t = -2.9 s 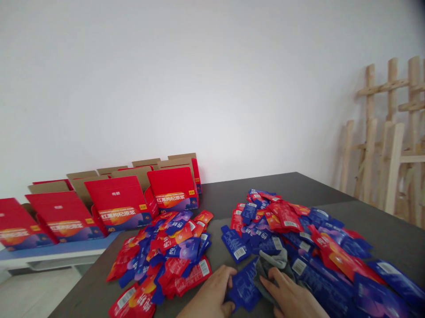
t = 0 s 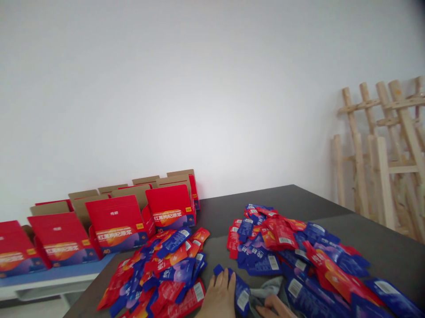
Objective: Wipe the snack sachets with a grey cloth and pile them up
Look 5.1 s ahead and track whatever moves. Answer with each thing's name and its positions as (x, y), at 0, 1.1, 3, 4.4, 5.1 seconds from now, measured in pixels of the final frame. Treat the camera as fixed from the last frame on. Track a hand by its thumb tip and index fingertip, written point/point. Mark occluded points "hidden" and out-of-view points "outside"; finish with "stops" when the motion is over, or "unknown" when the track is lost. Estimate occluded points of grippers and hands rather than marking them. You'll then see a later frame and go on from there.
grey cloth: hidden (265, 292) (264, 297) (262, 290) (277, 291)
blue snack sachet: (236, 290) outside outside stops
left hand: (240, 304)/(233, 274) outside/(245, 317) outside/(237, 313) outside outside/(223, 313)

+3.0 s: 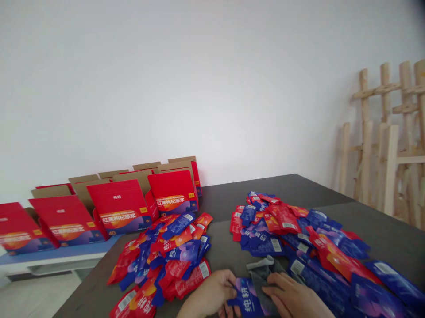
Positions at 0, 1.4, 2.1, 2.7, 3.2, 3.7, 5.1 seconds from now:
grey cloth: (266, 276) (264, 270) (277, 270) (269, 269) (263, 268) (268, 278) (267, 269)
blue snack sachet: (248, 297) (249, 294) (248, 293) (236, 298) (238, 293) (242, 291) (182, 224)
left hand: (236, 299)/(239, 289) (228, 302)/(242, 308) (223, 303)/(226, 289) (222, 304)/(231, 291) (222, 298)/(231, 285) (221, 300)/(231, 285) (172, 224)/(178, 224)
right hand: (275, 295)/(260, 293) (268, 282)/(258, 278) (273, 289)/(264, 281) unknown

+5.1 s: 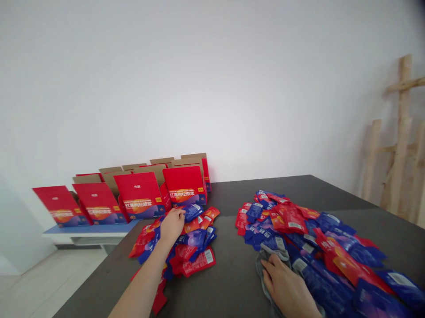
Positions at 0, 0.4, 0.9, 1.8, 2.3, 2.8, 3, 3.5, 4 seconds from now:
grey cloth: (270, 263) (268, 265) (270, 263) (269, 263) (273, 261) (264, 259) (264, 260) (269, 260) (279, 267)
blue snack sachet: (191, 213) (204, 209) (221, 203) stops
red snack sachet: (241, 222) (241, 222) (241, 224) (237, 244) (245, 285) (237, 276) (238, 275) (241, 272) (250, 271)
left hand: (182, 213)/(188, 214) (223, 221)/(225, 212) (260, 253)/(255, 234) (235, 253)/(234, 245) (237, 300)/(244, 286) (233, 281)/(237, 281) (230, 279)/(236, 280) (232, 274)/(237, 271) (231, 275)/(236, 271)
right hand: (267, 269)/(261, 266) (267, 270)/(262, 266) (267, 271)/(258, 266) (268, 267)/(259, 261) (261, 285)/(250, 275) (253, 284)/(240, 269) (250, 288)/(238, 270) (254, 277)/(246, 266) (276, 294)/(263, 285)

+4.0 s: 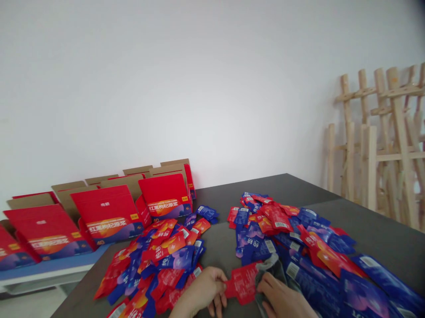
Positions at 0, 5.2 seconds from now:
blue snack sachet: (252, 245) (247, 291)
left hand: (224, 294)/(228, 288) (239, 284)/(234, 286)
right hand: (271, 303)/(258, 296) (274, 291)/(259, 285)

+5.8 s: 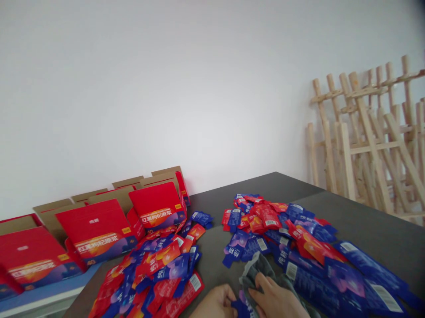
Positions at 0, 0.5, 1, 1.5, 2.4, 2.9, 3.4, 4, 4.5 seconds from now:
grey cloth: (256, 272) (263, 270) (269, 268) (251, 270) (248, 261) (258, 261) (259, 259) (251, 272) (264, 266)
blue snack sachet: (242, 306) (231, 299) (247, 297) (229, 287) (234, 291) (241, 289) (236, 293) (229, 297) (235, 293)
left hand: outside/(235, 308) (229, 304)/(228, 293) (226, 307)/(230, 297) (222, 298)/(225, 289) (229, 287)/(226, 290) (216, 293)/(225, 302) outside/(221, 292) (219, 316)/(221, 295) (218, 312)/(220, 296)

